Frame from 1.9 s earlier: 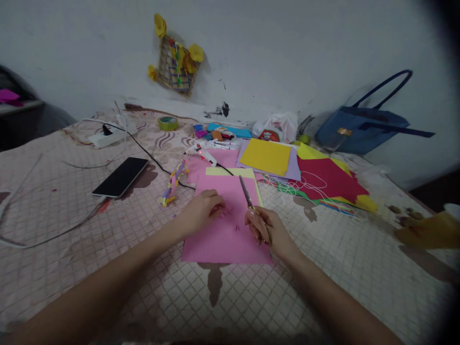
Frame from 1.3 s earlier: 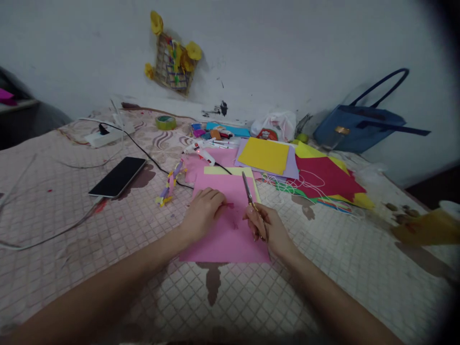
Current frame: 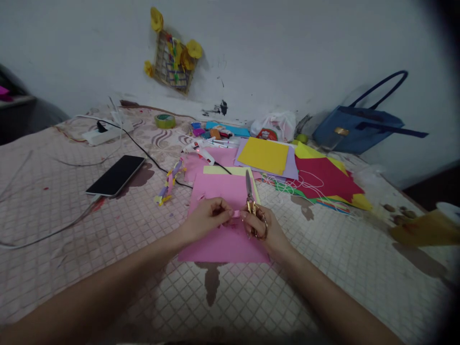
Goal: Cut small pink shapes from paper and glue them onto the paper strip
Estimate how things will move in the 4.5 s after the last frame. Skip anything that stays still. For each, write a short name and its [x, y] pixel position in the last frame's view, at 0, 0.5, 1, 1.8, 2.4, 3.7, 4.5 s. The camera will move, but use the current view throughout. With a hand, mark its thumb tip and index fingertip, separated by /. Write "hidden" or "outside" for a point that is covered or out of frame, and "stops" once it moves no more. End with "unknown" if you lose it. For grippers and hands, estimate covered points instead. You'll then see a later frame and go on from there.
gold-handled scissors: [251, 201] [252, 201] [253, 201] [252, 201] [249, 204] [247, 203] [238, 217]
small pink paper piece: [236, 214] [236, 210] [239, 212] [238, 215] [237, 222] [234, 215] [223, 195]
left hand: [235, 213]/[232, 218] [233, 212]/[233, 213] [232, 213]/[239, 210] [239, 215]/[237, 226] [239, 220]/[234, 225] [236, 214]/[231, 217] [224, 194]/[219, 198]
right hand: [241, 214]/[243, 220] [242, 213]/[243, 218] [243, 213]/[253, 221] [242, 214]/[247, 225] [239, 218]/[245, 225] [237, 219]/[242, 225] [233, 222]/[235, 235]

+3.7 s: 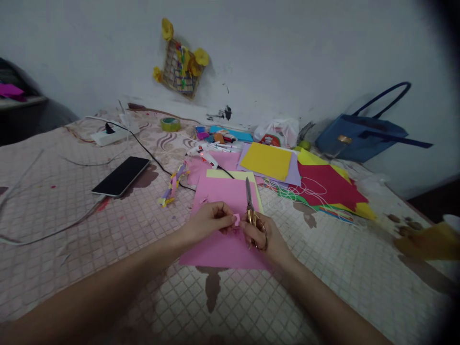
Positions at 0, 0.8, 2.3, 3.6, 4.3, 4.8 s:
gold-handled scissors: [250, 208] [240, 222] [241, 224] [253, 207] [242, 222] [240, 223]
small pink paper piece: [236, 219] [226, 200] [227, 201] [238, 221] [230, 206] [230, 205]
left hand: [239, 219]/[234, 222] [227, 198]/[223, 202] [228, 201]/[224, 204] [239, 223]/[234, 226] [231, 203]/[227, 205] [230, 203]/[227, 205]
right hand: [239, 224]/[245, 230] [236, 227]/[237, 240] [235, 228]/[238, 242] [244, 221]/[246, 228] [239, 223]/[238, 238] [235, 228]/[236, 241]

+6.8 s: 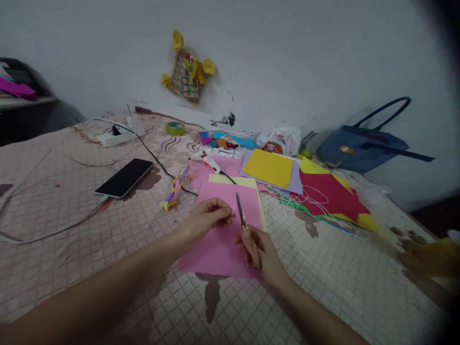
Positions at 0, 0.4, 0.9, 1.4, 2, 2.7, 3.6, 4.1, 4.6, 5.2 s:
gold-handled scissors: [244, 227] [243, 230] [243, 230] [243, 230] [244, 230] [244, 230] [245, 230] [244, 230] [247, 225] [253, 217]
small pink paper piece: [233, 213] [233, 212] [234, 212] [233, 212] [233, 211] [233, 211] [233, 211] [233, 211] [234, 212] [241, 228]
left hand: [233, 211]/[230, 213] [234, 210]/[231, 212] [234, 211]/[232, 213] [234, 211]/[232, 214] [235, 212]/[230, 214] [234, 212]/[231, 214] [234, 212]/[229, 213] [233, 211]/[230, 213] [234, 212]/[230, 214] [240, 223]/[244, 221]
right hand: [242, 229]/[240, 244] [237, 235]/[240, 249] [238, 234]/[242, 249] [238, 234]/[239, 248] [239, 233]/[239, 246] [239, 233]/[239, 246] [240, 234]/[240, 248] [239, 233]/[241, 247] [241, 229]/[243, 243] [244, 229]/[252, 239]

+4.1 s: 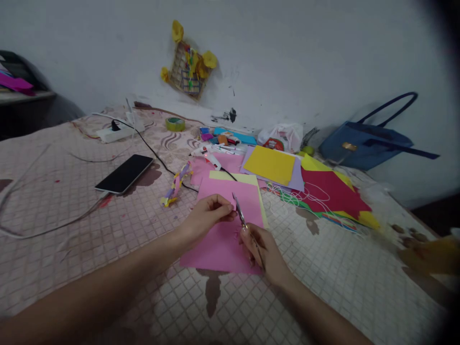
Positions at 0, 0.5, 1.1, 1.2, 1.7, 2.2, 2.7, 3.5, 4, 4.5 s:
gold-handled scissors: [245, 226] [248, 221] [254, 214] [251, 217] [257, 213] [251, 219] [245, 226] stops
small pink paper piece: [234, 207] [235, 209] [242, 224] [242, 228] [242, 226] [238, 218] [233, 204] stops
left hand: [234, 208]/[231, 210] [235, 209]/[231, 211] [241, 220]/[244, 217] [243, 226]/[247, 221] [242, 229]/[239, 229] [240, 218]/[235, 221] [233, 206]/[230, 208] stops
right hand: [240, 229]/[242, 243] [242, 225]/[243, 239] [245, 226]/[252, 236] [244, 227]/[253, 235] [245, 223]/[249, 234] [248, 222]/[244, 238] [239, 230]/[239, 243] [238, 231]/[241, 244] [238, 232]/[241, 245] [241, 229]/[240, 244]

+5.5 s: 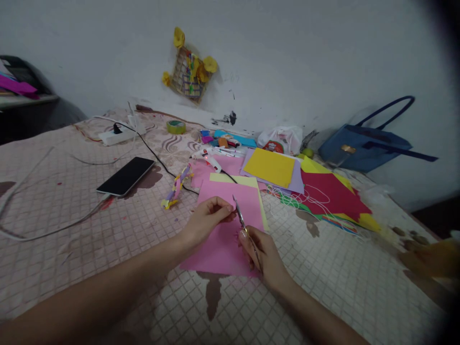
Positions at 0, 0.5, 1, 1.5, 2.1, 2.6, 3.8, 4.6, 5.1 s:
gold-handled scissors: [245, 229] [248, 224] [254, 218] [252, 220] [245, 229] stops
small pink paper piece: [234, 208] [235, 213] [240, 231] [235, 214] [230, 203] stops
left hand: [234, 208]/[232, 212] [237, 211]/[233, 215] [243, 230]/[242, 230] [237, 215]/[234, 218] [231, 203]/[228, 206] [231, 204]/[229, 207] [230, 201]/[228, 206] stops
right hand: [239, 233]/[241, 247] [243, 228]/[245, 242] [243, 233]/[249, 238] [247, 224]/[247, 238] [239, 233]/[242, 247] [240, 232]/[242, 246] [239, 237]/[246, 250] [238, 236]/[241, 248] [237, 237]/[242, 249]

